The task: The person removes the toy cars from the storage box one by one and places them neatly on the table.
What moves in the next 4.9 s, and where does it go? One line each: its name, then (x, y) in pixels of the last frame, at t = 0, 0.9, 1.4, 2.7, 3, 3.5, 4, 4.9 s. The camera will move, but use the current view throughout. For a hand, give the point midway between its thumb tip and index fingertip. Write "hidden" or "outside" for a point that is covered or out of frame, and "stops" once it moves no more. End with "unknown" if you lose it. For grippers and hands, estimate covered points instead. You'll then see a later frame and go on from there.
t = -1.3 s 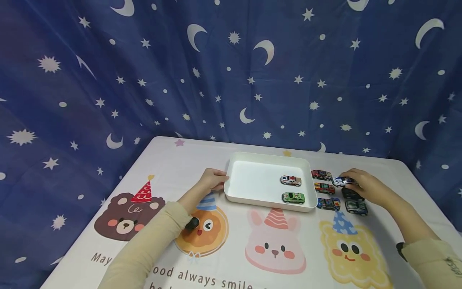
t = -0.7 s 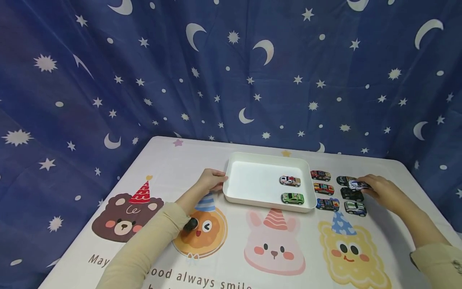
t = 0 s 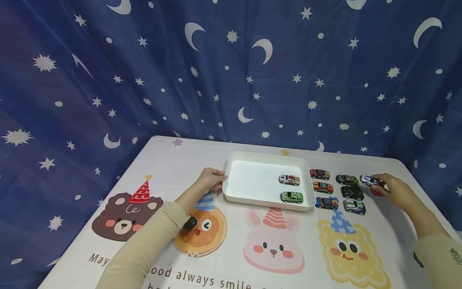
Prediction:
right hand: (370, 184) (377, 187) (376, 185) (371, 179) (364, 175) (348, 172) (324, 169) (293, 173)

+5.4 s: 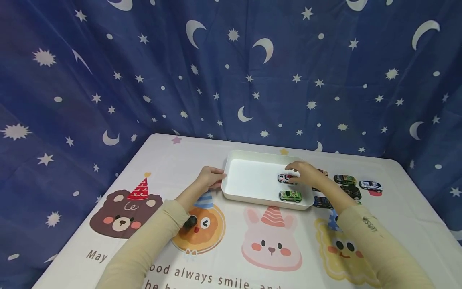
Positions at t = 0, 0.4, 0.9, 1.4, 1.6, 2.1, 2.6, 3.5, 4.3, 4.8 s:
white and red toy car: (287, 178) (287, 178) (287, 178) (287, 177) (287, 176) (286, 174) (290, 175) (302, 177) (320, 179) (341, 181)
right hand: (286, 175) (285, 180) (285, 179) (284, 179) (285, 178) (285, 177) (288, 175) (299, 177) (317, 179) (337, 181)

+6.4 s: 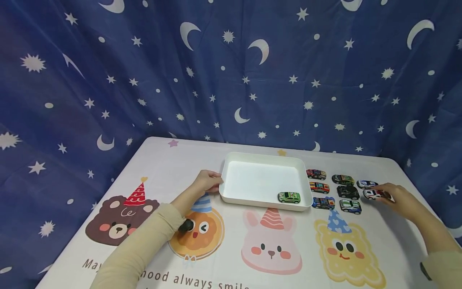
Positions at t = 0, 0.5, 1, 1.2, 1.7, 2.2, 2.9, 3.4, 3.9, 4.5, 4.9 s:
right hand: (374, 195) (369, 198) (368, 197) (369, 197) (368, 193) (360, 187) (333, 181) (306, 181) (294, 186) (287, 195) (286, 198)

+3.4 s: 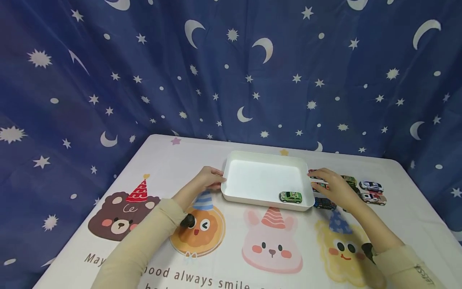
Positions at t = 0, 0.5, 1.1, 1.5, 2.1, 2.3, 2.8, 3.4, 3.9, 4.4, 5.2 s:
light green toy car: (290, 197) (290, 197) (291, 197) (291, 196) (290, 196) (290, 195) (293, 192) (303, 191) (317, 194) (341, 203) (380, 209)
right hand: (309, 180) (296, 185) (289, 195) (288, 198) (288, 198) (288, 197) (290, 194) (300, 193) (315, 195) (335, 204) (375, 210)

